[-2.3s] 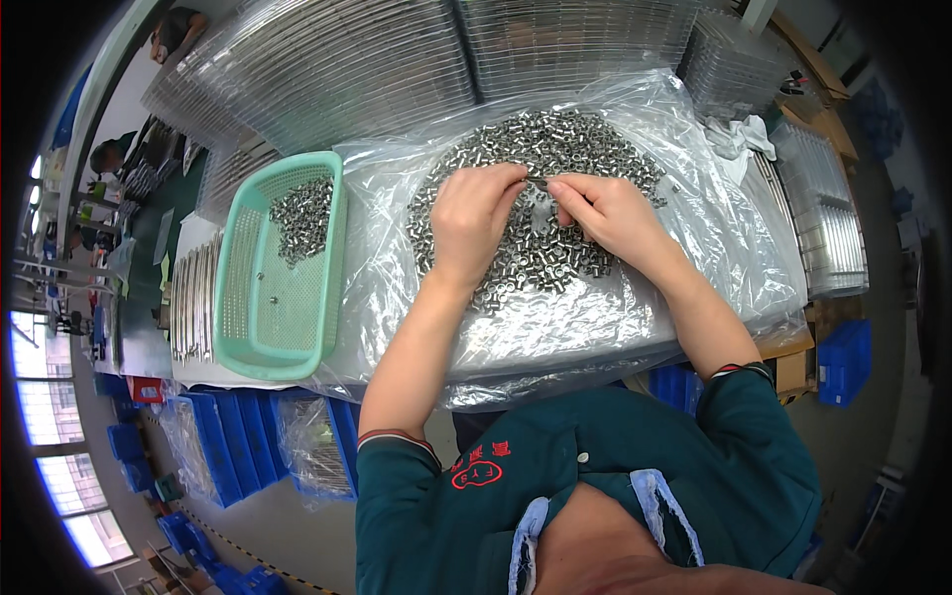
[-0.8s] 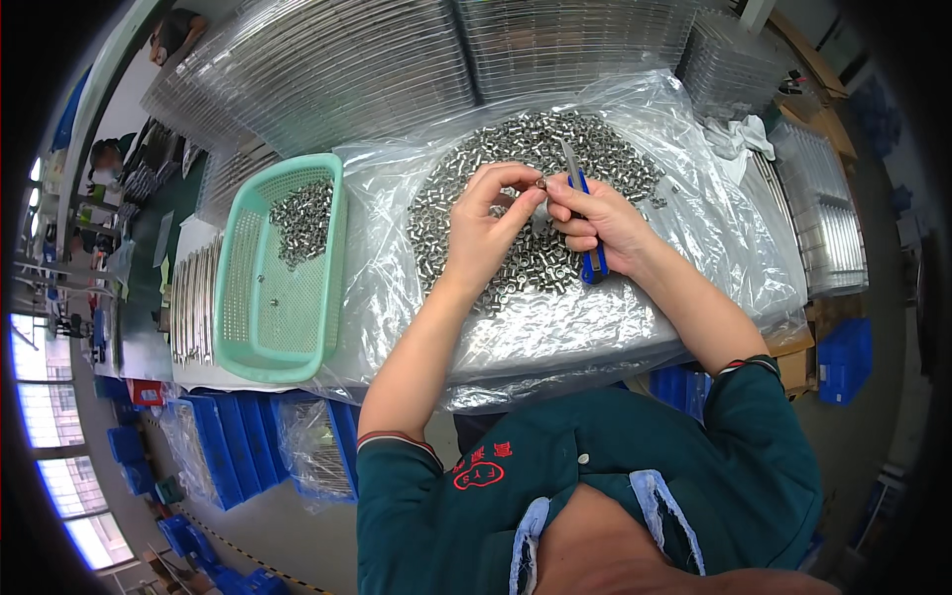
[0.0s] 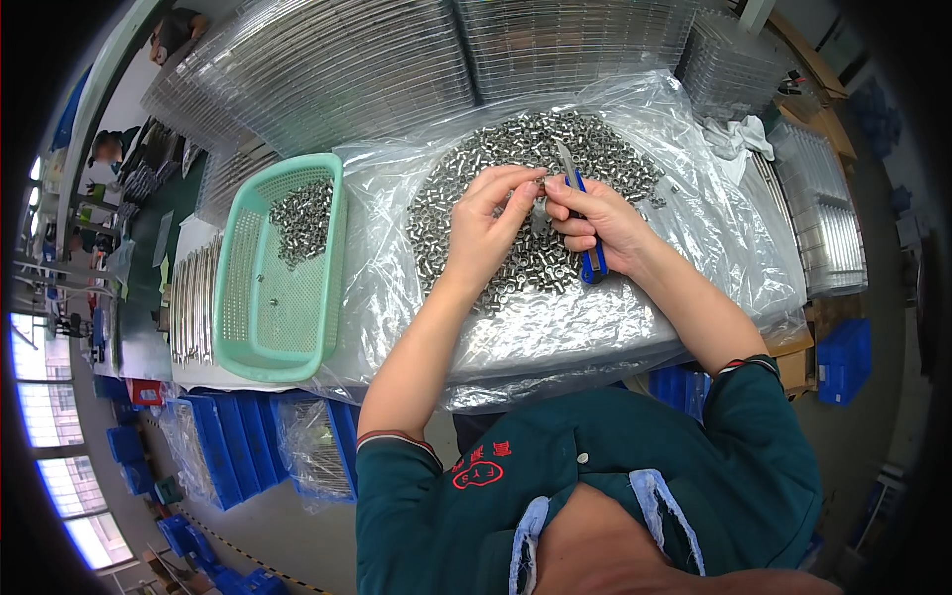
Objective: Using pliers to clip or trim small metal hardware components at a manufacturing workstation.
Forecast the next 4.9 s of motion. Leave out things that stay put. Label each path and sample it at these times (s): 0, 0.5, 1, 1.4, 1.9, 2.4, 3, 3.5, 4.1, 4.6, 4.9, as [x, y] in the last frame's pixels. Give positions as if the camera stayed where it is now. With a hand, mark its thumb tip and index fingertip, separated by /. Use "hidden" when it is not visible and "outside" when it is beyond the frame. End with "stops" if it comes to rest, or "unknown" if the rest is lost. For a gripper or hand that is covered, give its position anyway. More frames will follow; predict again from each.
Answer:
blue utility knife: [583, 213] [582, 214] [582, 214] [584, 213] [585, 214] [588, 207] [590, 204] [583, 193] [588, 193] [595, 197] [599, 192]
small metal sleeve: [541, 181] [540, 181] [537, 181] [545, 185] [544, 187] [547, 183] [549, 180] [514, 162] [529, 173] [516, 167] [513, 169]
left hand: [534, 189]/[538, 174] [533, 189]/[535, 175] [534, 189]/[533, 175] [537, 193]/[537, 174] [539, 196]/[536, 177] [540, 194]/[540, 174] [543, 193]/[542, 172] [509, 175]/[509, 157] [520, 186]/[519, 173] [506, 173]/[508, 158] [508, 172]/[511, 158]
right hand: [552, 182]/[556, 197] [552, 181]/[552, 197] [552, 182]/[550, 196] [554, 180]/[551, 189] [555, 182]/[550, 192] [555, 178]/[553, 190] [560, 177]/[558, 189] [570, 166]/[552, 164] [557, 186]/[557, 174] [573, 160]/[549, 166] [581, 158]/[558, 158]

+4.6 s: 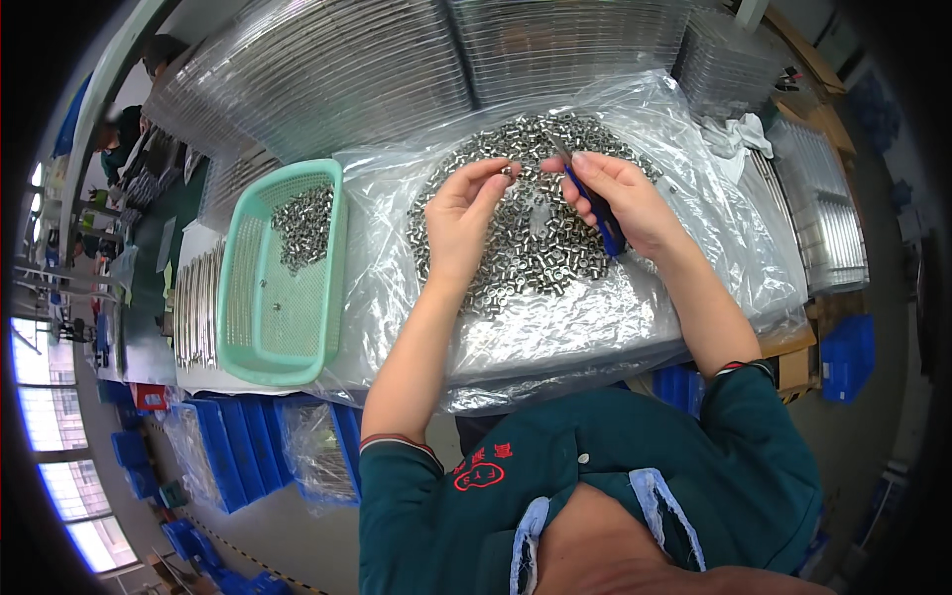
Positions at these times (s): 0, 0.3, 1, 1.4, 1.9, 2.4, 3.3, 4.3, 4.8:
blue utility knife: [592, 198] [596, 193] [582, 212] stops
small metal sleeve: [513, 170] [510, 172] [537, 187] stops
left hand: [503, 176]/[505, 161] [505, 175]/[508, 161] [533, 195]/[538, 180] [537, 199]/[533, 184] [504, 179]/[503, 170] [542, 203]/[539, 181] stops
right hand: [569, 162]/[545, 169] [577, 159]/[554, 160] [550, 185]/[546, 194] [547, 182]/[543, 197] [556, 171]/[535, 193] [551, 178]/[551, 200] [551, 182]/[552, 199] [549, 184]/[546, 189] [550, 180]/[543, 197]

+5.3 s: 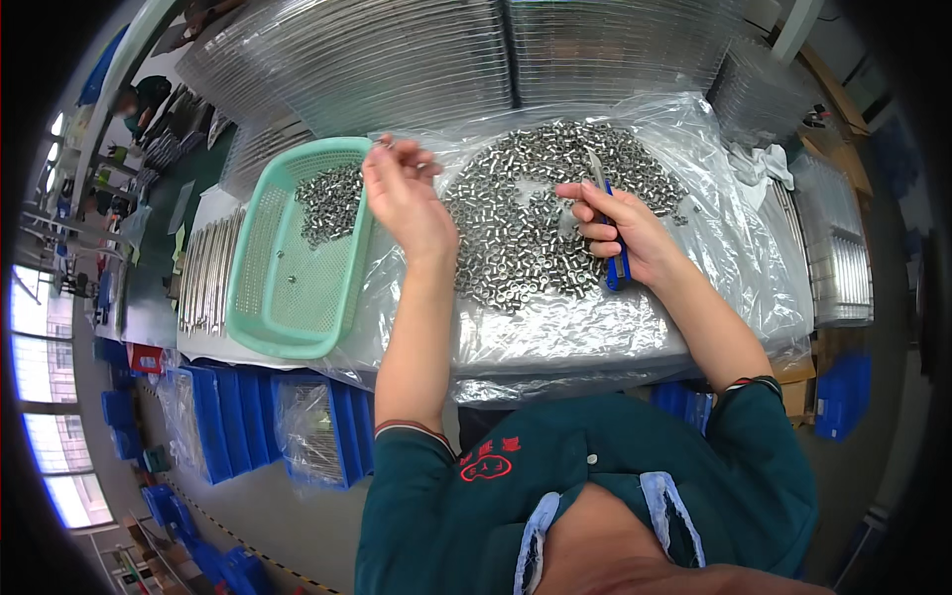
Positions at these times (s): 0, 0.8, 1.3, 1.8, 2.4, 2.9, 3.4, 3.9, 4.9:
left hand: [399, 148]/[412, 134] [560, 215]/[554, 204] [566, 221]/[560, 208] [567, 218]/[568, 193] [569, 198]/[565, 177] [566, 201]/[563, 183] [532, 181]/[531, 173] unknown
right hand: [585, 184]/[558, 194] [605, 165]/[582, 187] [600, 173]/[578, 179] [591, 182]/[573, 183] [584, 188]/[580, 201] [582, 187]/[578, 202] [586, 180]/[564, 198] [582, 189]/[581, 200] [581, 189]/[578, 196]

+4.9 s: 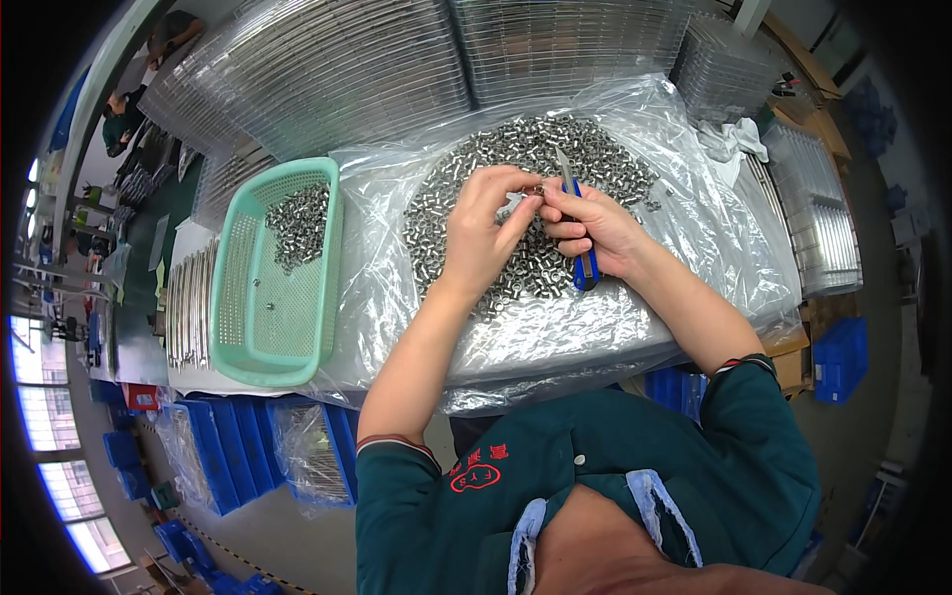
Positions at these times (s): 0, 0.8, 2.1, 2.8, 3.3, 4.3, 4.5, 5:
left hand: [535, 200]/[533, 179] [410, 154]/[420, 141] [538, 200]/[534, 180] [539, 202]/[533, 182] [542, 204]/[533, 183] [540, 204]/[534, 184] [545, 206]/[537, 183] [534, 199]/[536, 178]
right hand: [549, 185]/[547, 193] [573, 155]/[544, 177] [552, 181]/[549, 196] stops

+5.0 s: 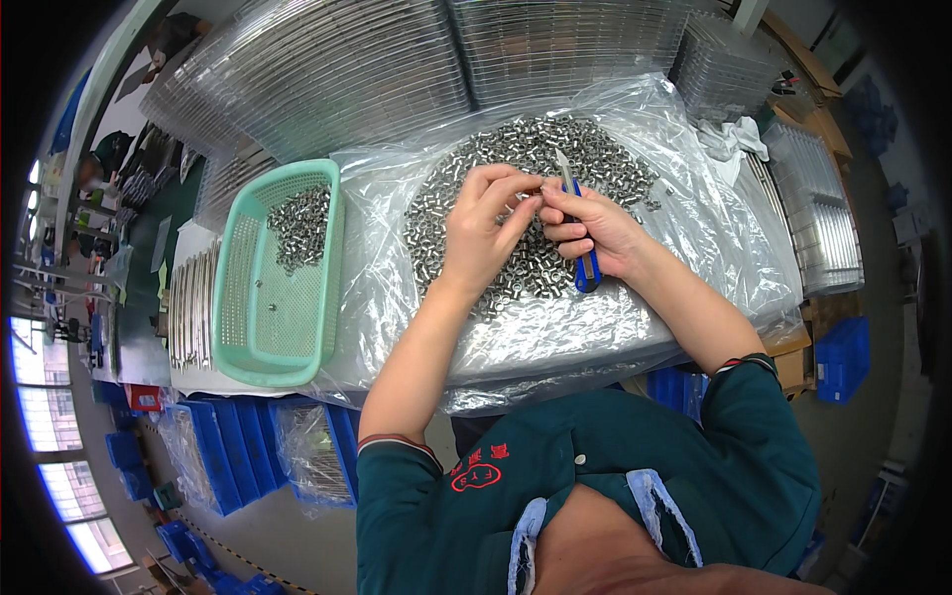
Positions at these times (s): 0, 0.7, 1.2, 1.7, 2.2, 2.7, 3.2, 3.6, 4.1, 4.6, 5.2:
blue utility knife: [577, 219] [578, 219] [578, 219] [579, 218] [580, 217] [583, 196] [576, 203] [591, 195] [582, 205] [577, 212] [591, 205]
small metal sleeve: [540, 190] [541, 189] [539, 187] [538, 189] [536, 185] [504, 169] [519, 177] [509, 171] [524, 184] [538, 190] hidden
left hand: [533, 199]/[535, 178] [538, 201]/[529, 177] [536, 200]/[532, 181] [538, 200]/[531, 180] [528, 192]/[534, 175] [499, 172]/[510, 160] [510, 183]/[512, 172] [496, 175]/[508, 163] [521, 192]/[504, 145] [535, 199]/[528, 169] [446, 163]/[449, 154]

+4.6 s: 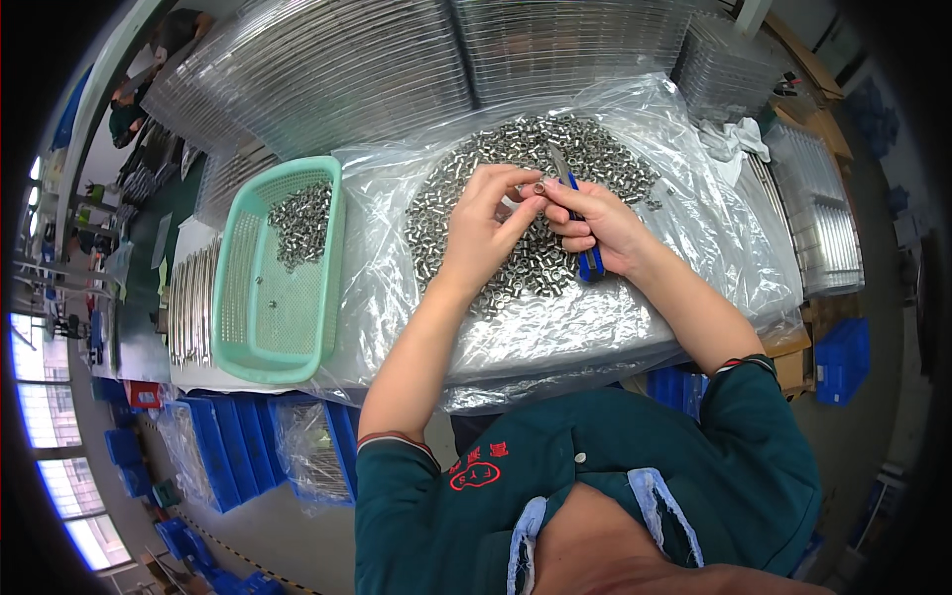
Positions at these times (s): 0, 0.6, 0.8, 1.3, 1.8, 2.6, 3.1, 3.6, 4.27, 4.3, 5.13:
blue utility knife: [577, 211] [591, 205] [595, 203] [587, 206] [584, 209] [578, 214] stops
left hand: [536, 198]/[528, 168] [446, 162]/[450, 152] [475, 190]/[470, 180] [503, 196]/[503, 182] [510, 197]/[510, 177] [533, 200]/[532, 181] [504, 182]/[500, 183] [530, 200]/[527, 185] [532, 200]/[535, 182] [533, 201]/[535, 183] [541, 206]/[534, 185]
right hand: [551, 182]/[539, 197] [578, 154]/[563, 180] [575, 163]/[552, 158] [563, 172]/[538, 168] [558, 175]/[536, 174] [546, 184]/[543, 199] [550, 177]/[531, 196] [550, 182]/[547, 200] [550, 186]/[551, 198] [550, 185]/[551, 198] [551, 182]/[539, 198]

